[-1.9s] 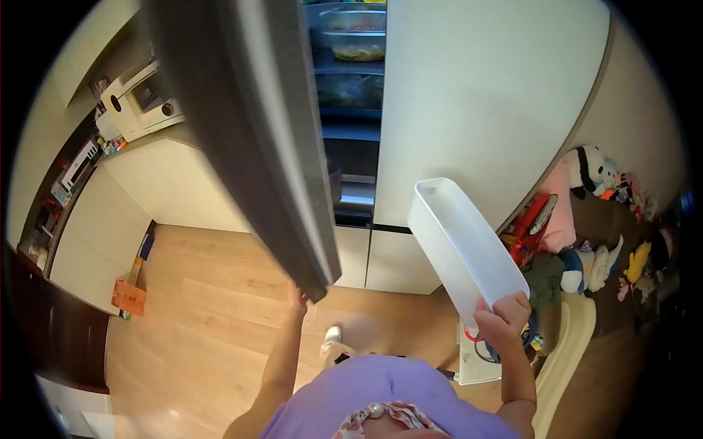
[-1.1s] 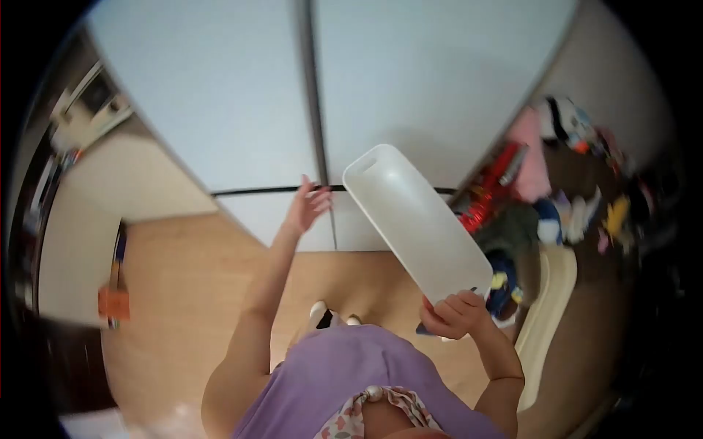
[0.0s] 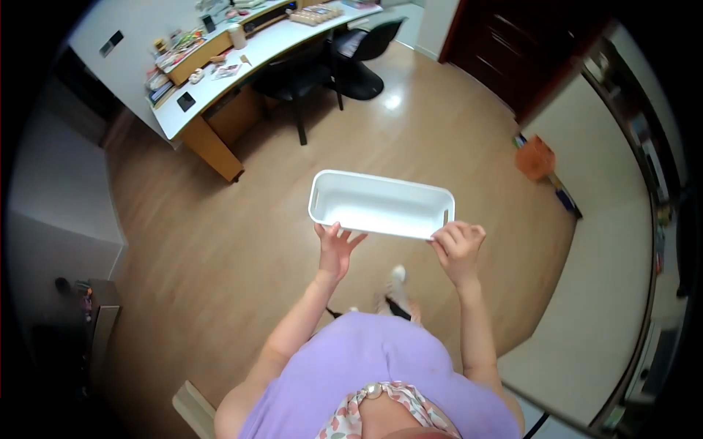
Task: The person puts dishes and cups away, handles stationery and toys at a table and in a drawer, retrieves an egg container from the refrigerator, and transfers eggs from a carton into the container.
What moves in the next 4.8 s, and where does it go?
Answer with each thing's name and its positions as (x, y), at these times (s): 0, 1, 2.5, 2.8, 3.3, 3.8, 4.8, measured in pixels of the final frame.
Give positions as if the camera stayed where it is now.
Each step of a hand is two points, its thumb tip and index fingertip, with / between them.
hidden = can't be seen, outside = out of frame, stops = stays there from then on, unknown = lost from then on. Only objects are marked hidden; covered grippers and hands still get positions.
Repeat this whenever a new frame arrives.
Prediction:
long white plastic container: (381, 205) (282, 40) (269, 33) stops
brown egg: hidden (305, 1) hidden hidden hidden hidden (311, 20)
left hand: (339, 227)/(330, 212) (265, 47)/(260, 54) (313, 26)/(307, 25) (313, 26)/(309, 24) (313, 25)/(309, 24) (312, 25)/(309, 24) (321, 22)/(322, 23)
right hand: (434, 242)/(440, 242) (306, 28)/(307, 25) (312, 22)/(307, 21) (312, 25)/(306, 26) (313, 24)/(306, 25) (313, 20)/(305, 21) (320, 18)/(311, 14)

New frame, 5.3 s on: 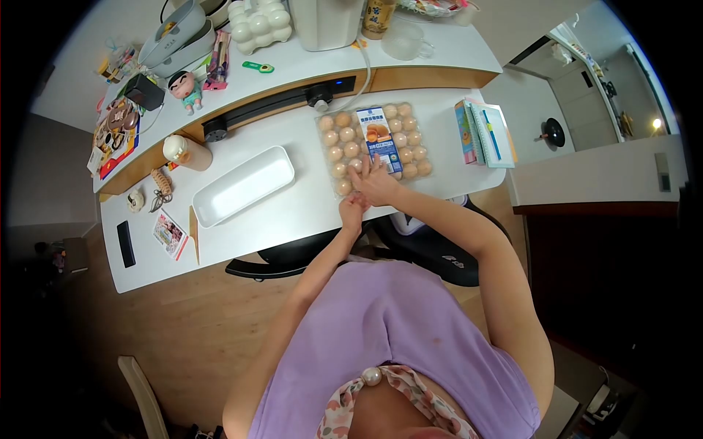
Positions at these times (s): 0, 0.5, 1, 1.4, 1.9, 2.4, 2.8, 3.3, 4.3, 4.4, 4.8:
left hand: (362, 194)/(365, 193) (363, 192)/(366, 193) (382, 193)/(383, 190) (385, 188)/(388, 187) (385, 188)/(388, 189) (387, 185)/(391, 187) (387, 185)/(390, 187) (381, 192)/(384, 193) (399, 190)/(401, 190) stops
right hand: (364, 192)/(353, 165) (366, 189)/(357, 168) (395, 187)/(393, 164) (391, 183)/(385, 162) (389, 183)/(375, 159) (388, 186)/(377, 158) (392, 185)/(386, 163) (408, 189)/(406, 165) (410, 185)/(409, 169) stops

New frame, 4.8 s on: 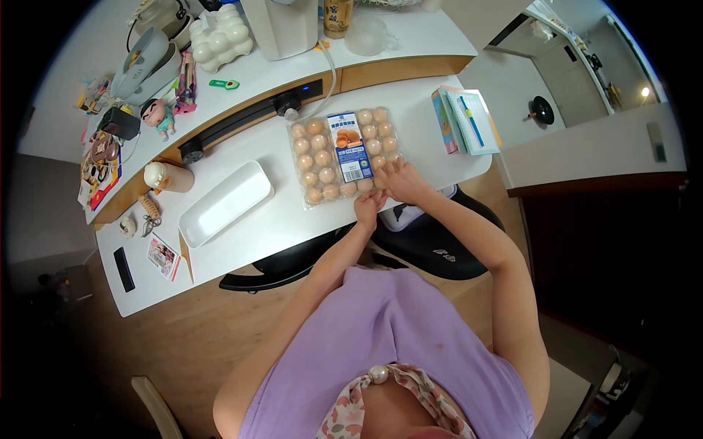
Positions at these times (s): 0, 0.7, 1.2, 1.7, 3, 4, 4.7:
clear egg carton lid with blue label: (349, 149) (350, 151) (352, 151) (353, 152) (356, 145) (361, 120) (440, 114)
left hand: (379, 190)/(381, 190) (339, 205)/(337, 203) (317, 206)/(313, 207) (318, 208)/(298, 187) (318, 207)/(297, 182) stops
right hand: (389, 185)/(386, 171) (345, 202)/(331, 183) (333, 197)/(320, 185) (316, 200)/(306, 187) (309, 184)/(305, 174) (346, 127)/(338, 118) (481, 111)/(485, 107)

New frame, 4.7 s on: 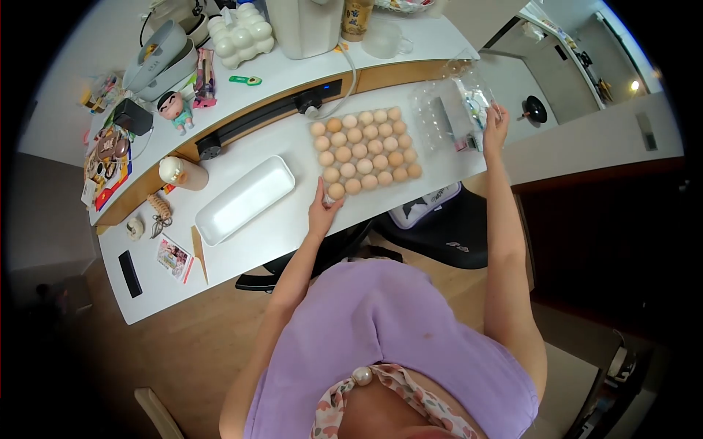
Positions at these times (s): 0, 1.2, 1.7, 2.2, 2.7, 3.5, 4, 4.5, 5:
brown egg: (336, 191) (357, 185) (356, 185) (340, 189) (338, 185) (268, 181) (272, 177) (275, 179) (288, 173)
brown egg: (353, 185) (372, 182) (372, 182) (353, 186) (351, 181) hidden hidden (290, 186) (296, 185)
left hand: (343, 202)/(318, 177) (359, 195)/(359, 178) (357, 194)/(355, 179) (346, 195)/(342, 182) (339, 192)/(336, 179) (273, 186)/(268, 177) (276, 181)/(274, 169) (282, 184)/(277, 174) (289, 184)/(282, 172)
right hand: (491, 109)/(493, 105) (408, 180)/(403, 167) (408, 182)/(404, 165) (360, 197)/(355, 178) (356, 191)/(351, 175) (281, 185)/(280, 179) (281, 179)/(284, 178) (289, 180)/(286, 180) (302, 168)/(299, 166)

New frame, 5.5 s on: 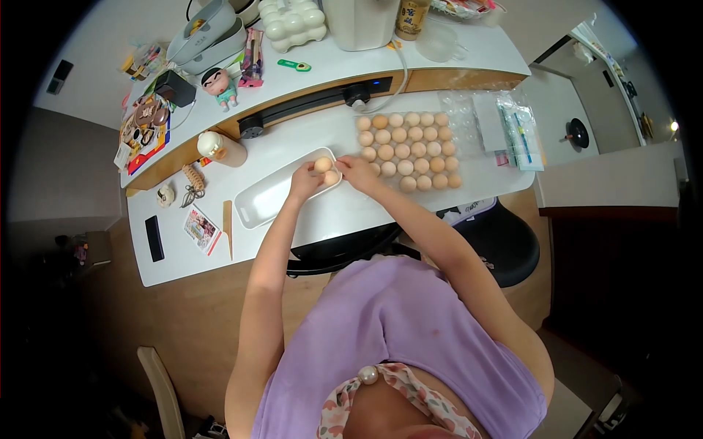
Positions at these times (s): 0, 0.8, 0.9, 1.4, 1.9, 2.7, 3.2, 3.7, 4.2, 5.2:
brown egg: (323, 165) (325, 167) (325, 167) (325, 167) (329, 166) hidden hidden hidden hidden (341, 162)
brown egg: (330, 178) (307, 181) (303, 179) (309, 183) (335, 181) hidden hidden hidden hidden (349, 175)
brown egg: (408, 184) (408, 185) (407, 185) (408, 184) (407, 179) (335, 172) (333, 169) (334, 168) (336, 170) (340, 174)
left hand: (324, 175)/(318, 165) (307, 174)/(299, 175) (306, 181)/(298, 179) (311, 189)/(305, 179) (327, 188)/(324, 176) (334, 184)/(334, 169) (333, 169)/(335, 166) (333, 170)/(330, 169) stops
right hand: (337, 164)/(337, 162) (412, 194)/(408, 180) (411, 194)/(408, 180) (411, 192)/(407, 179) (407, 188)/(405, 172) (332, 174)/(328, 169) (335, 171)/(336, 167) (341, 173)/(341, 170) (338, 172)/(341, 168) (392, 174)/(387, 159)

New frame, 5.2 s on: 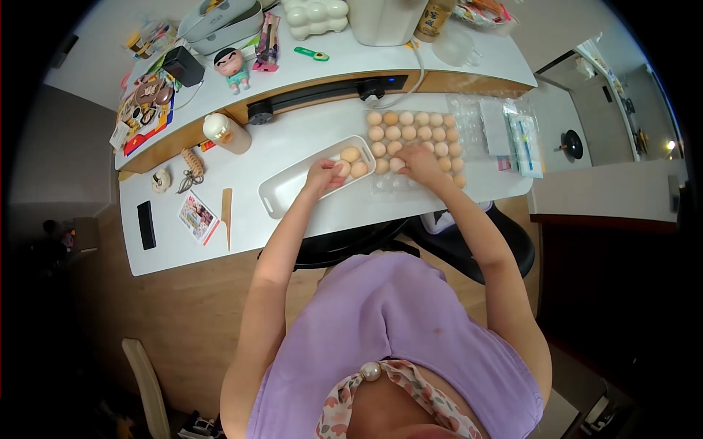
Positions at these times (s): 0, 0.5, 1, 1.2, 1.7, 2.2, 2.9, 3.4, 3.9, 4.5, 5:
brown egg: (397, 165) (341, 164) (336, 168) (335, 165) (344, 176) stops
brown egg: (430, 181) (430, 181) (430, 181) (430, 181) (430, 181) (430, 181) (327, 164) (322, 173) stops
left hand: (342, 164)/(338, 165) (339, 166)/(339, 163) (336, 161)/(335, 162) (334, 161)/(334, 163) (334, 164)/(334, 163) (330, 162)/(331, 163) (315, 163)/(329, 163) (317, 159)/(327, 160) (315, 165)/(323, 163) (319, 165)/(317, 163) (319, 166)/(317, 163)
right hand: (402, 171)/(398, 155) (349, 168)/(345, 155) (347, 177)/(348, 166) (346, 180)/(347, 166) (407, 153)/(405, 149) (431, 181)/(434, 170) (331, 170)/(330, 157) (326, 177)/(324, 163) (325, 177)/(325, 169) (325, 170)/(324, 165) (352, 155)/(352, 155)

